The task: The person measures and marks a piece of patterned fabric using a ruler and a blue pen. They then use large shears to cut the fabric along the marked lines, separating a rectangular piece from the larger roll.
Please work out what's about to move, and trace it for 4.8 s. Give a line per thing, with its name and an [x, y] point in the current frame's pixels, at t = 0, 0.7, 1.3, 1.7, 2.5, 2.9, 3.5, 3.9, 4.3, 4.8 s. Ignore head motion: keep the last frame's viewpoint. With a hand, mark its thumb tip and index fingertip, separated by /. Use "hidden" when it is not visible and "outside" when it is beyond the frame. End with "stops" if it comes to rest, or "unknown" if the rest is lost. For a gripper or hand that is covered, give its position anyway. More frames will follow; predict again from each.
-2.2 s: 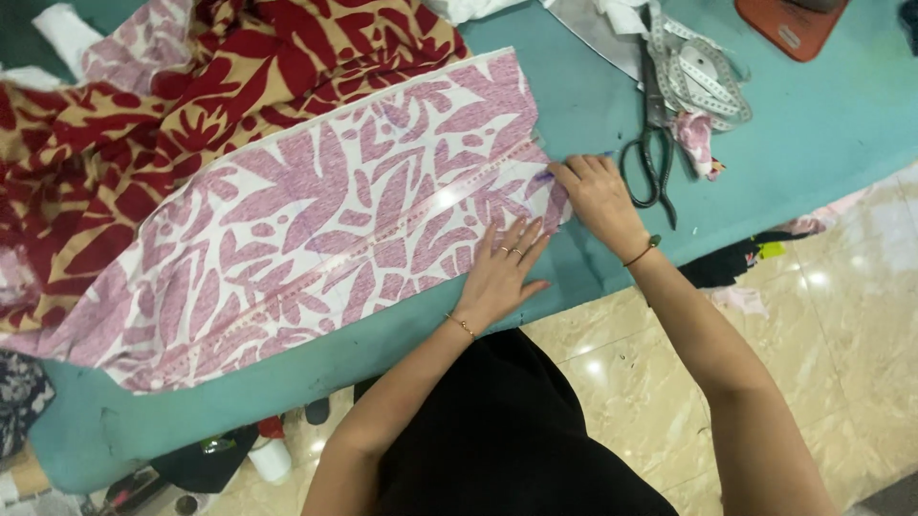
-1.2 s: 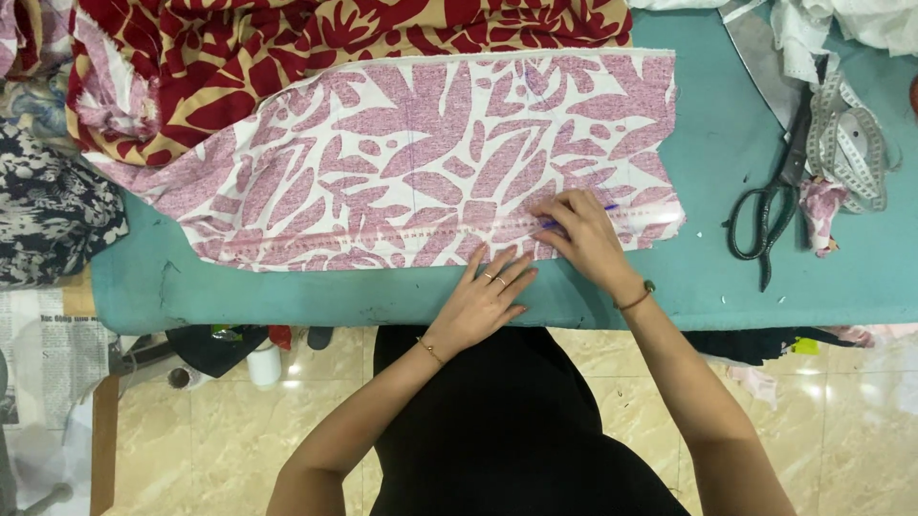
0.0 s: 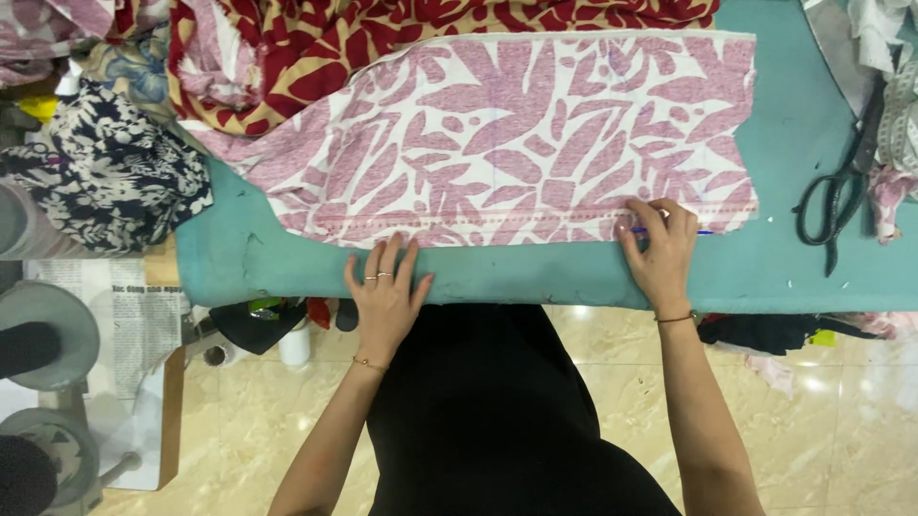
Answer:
blue pen: [670, 232] [675, 238] [663, 255] [671, 260] [672, 262] [675, 267] [674, 267] [672, 269] [661, 269] [476, 268]
left hand: [429, 273]/[410, 247] [431, 277]/[417, 247] [432, 282]/[418, 252] [431, 279]/[417, 250] [428, 277]/[415, 249] [431, 279]/[418, 250] [429, 278]/[415, 248] [456, 226]/[464, 219] [489, 217]/[530, 229] [496, 225]/[534, 233]
right hand: [619, 226]/[631, 203] [623, 220]/[645, 198] [619, 228]/[645, 205] [625, 231]/[647, 212] [626, 234]/[646, 214] [630, 233]/[648, 216] [629, 233]/[647, 216] [630, 236]/[649, 221] [619, 240]/[641, 225] [477, 276]/[468, 272]

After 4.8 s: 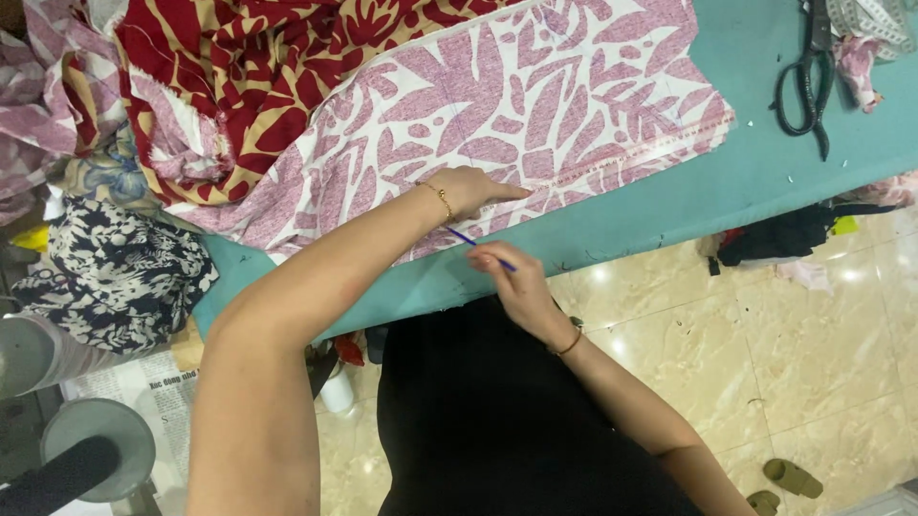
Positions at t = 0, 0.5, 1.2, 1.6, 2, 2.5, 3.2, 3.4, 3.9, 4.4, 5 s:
clear plastic ruler: [525, 192] [529, 192] [530, 189] [528, 189] [525, 192] [513, 214] [496, 221] [495, 224] [501, 218] [508, 214] [530, 218]
blue pen: [479, 248] [456, 260] [505, 265] [571, 229] [628, 199] [626, 212] [654, 204] [723, 180] [671, 199] [765, 166] [771, 162]
left hand: [487, 204]/[526, 200] [491, 198]/[527, 200] [485, 201]/[525, 198] [489, 198]/[523, 198] [507, 202]/[529, 201] [575, 187]/[610, 177] [607, 174]/[646, 166] [612, 176]/[647, 174] [628, 178]/[660, 176] [581, 202]/[577, 178] [581, 207]/[575, 201]
right hand: [482, 255]/[473, 255] [455, 269]/[451, 267] [497, 261]/[489, 257] [458, 267]/[450, 262] [634, 194]/[624, 192] [629, 213]/[621, 208] [650, 206]/[644, 201] [729, 174]/[718, 172] [661, 202]/[662, 193] [766, 159]/[749, 160] [727, 178]/[742, 178]

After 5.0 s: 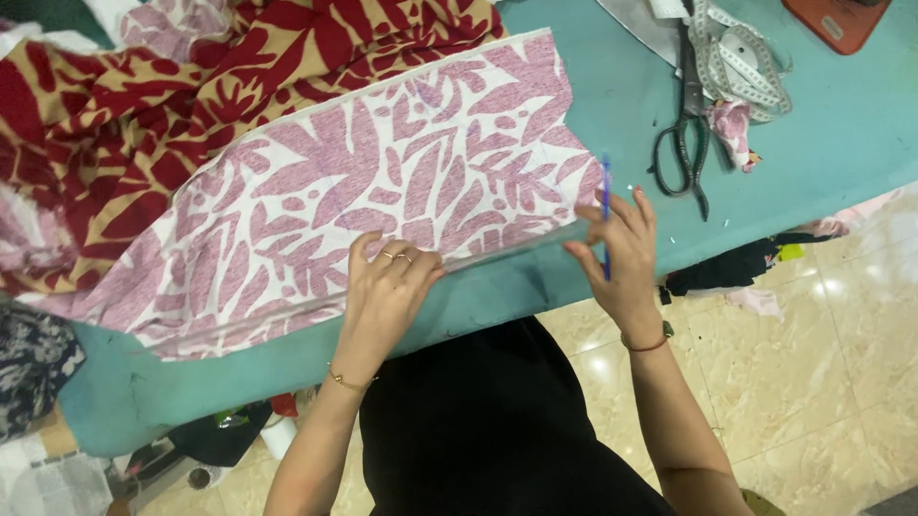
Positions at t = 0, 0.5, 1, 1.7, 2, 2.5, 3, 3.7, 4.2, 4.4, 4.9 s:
clear plastic ruler: [382, 288] [125, 237] [55, 380] [270, 334] [304, 386] [307, 378] [301, 352] [319, 349] stops
blue pen: [607, 218] [451, 292] [382, 335] [319, 181] [239, 160] [222, 133] [238, 119] [289, 158] [283, 157] [283, 160] [296, 181]
left hand: [440, 270]/[431, 265] [222, 254]/[107, 290] [32, 376]/outside [293, 380]/[259, 356] [317, 405]/[288, 384] [324, 401]/[291, 382] [318, 373]/[290, 351] [311, 333]/[286, 308] stops
right hand: [570, 235]/[585, 233] [426, 304]/[455, 316] [366, 360]/[356, 347] [313, 191]/[297, 187] [225, 163]/[206, 164] [202, 141]/[195, 145] [228, 127]/[223, 129] [289, 156]/[281, 163] [281, 158]/[276, 163] [278, 160]/[273, 163] [279, 182]/[278, 189]

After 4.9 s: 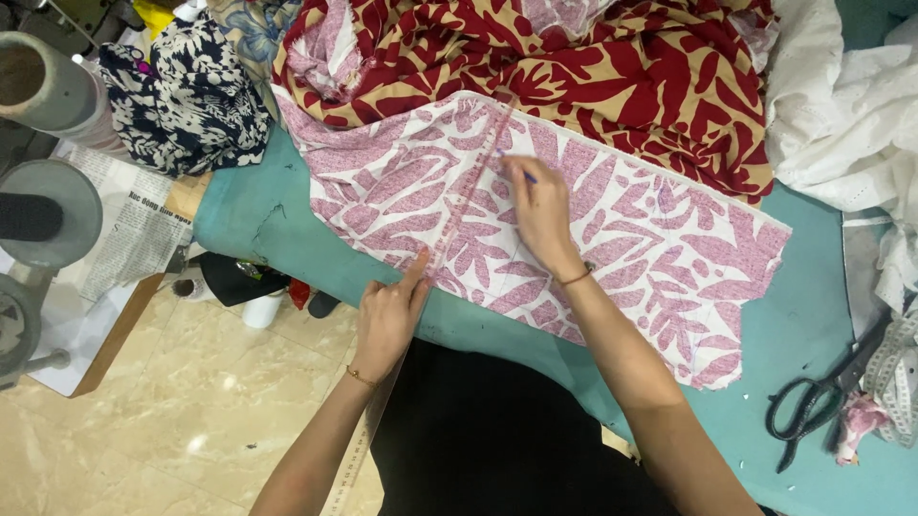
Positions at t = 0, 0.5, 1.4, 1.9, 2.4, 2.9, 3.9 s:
clear plastic ruler: [416, 297] [417, 295] [417, 296] [419, 295] [290, 215] [585, 236] [659, 201]
blue pen: [521, 172] [499, 182] [525, 152] [495, 279] [540, 335] [643, 306] [784, 267]
left hand: [427, 282]/[425, 250] [426, 282]/[423, 249] [429, 283]/[424, 251] [428, 286]/[427, 253] [299, 191]/[310, 197] [572, 255]/[579, 247] [552, 210]/[542, 167]
right hand: [512, 163]/[500, 164] [502, 166]/[488, 185] [525, 154]/[516, 151] [497, 285]/[481, 283] [485, 355]/[492, 306] [691, 285]/[701, 253] [736, 242]/[769, 225]

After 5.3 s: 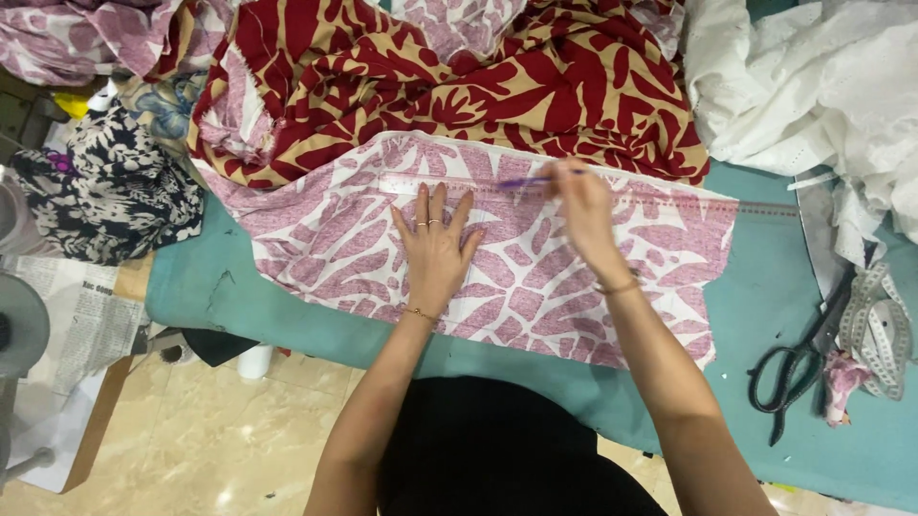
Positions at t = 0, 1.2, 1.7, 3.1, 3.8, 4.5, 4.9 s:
clear plastic ruler: [588, 198] [576, 197] [580, 196] [574, 212] [768, 305] [794, 353] [804, 418]
blue pen: [539, 179] [629, 179] [404, 149] [613, 210] [800, 352] [851, 407] [858, 395]
left hand: [485, 231]/[469, 196] [507, 244]/[483, 188] [498, 238]/[471, 192] [462, 260]/[435, 214] [441, 286]/[416, 244] [584, 416]/[611, 372] [584, 417]/[613, 377]
right hand: [558, 165]/[538, 175] [639, 165]/[630, 176] [396, 148]/[406, 159] [552, 217]/[571, 195] [777, 308]/[767, 315] [798, 357]/[812, 362] [722, 380]/[757, 378]

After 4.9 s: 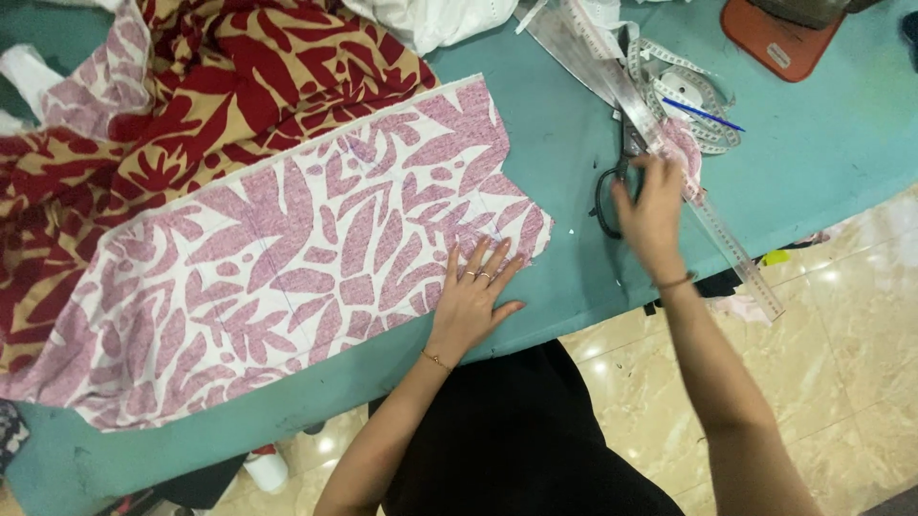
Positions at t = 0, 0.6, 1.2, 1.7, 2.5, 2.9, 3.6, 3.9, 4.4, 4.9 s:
large black shears: [625, 165] [617, 163] [616, 334] [616, 392] [583, 335] [584, 331] [587, 326] [590, 326] [582, 308] [580, 298]
left hand: [525, 307]/[520, 257] [521, 301]/[518, 253] [521, 300]/[517, 254] [514, 299]/[509, 268] [516, 298]/[519, 276] [518, 297]/[518, 270] [519, 300]/[519, 269] stops
right hand: [617, 187]/[638, 163] [607, 231]/[632, 205] [610, 383]/[587, 321] [633, 404]/[597, 376] [582, 355]/[569, 320] [580, 352]/[569, 319] [584, 338]/[572, 313] [586, 339]/[573, 318] [580, 323]/[576, 326] [583, 305]/[578, 325]

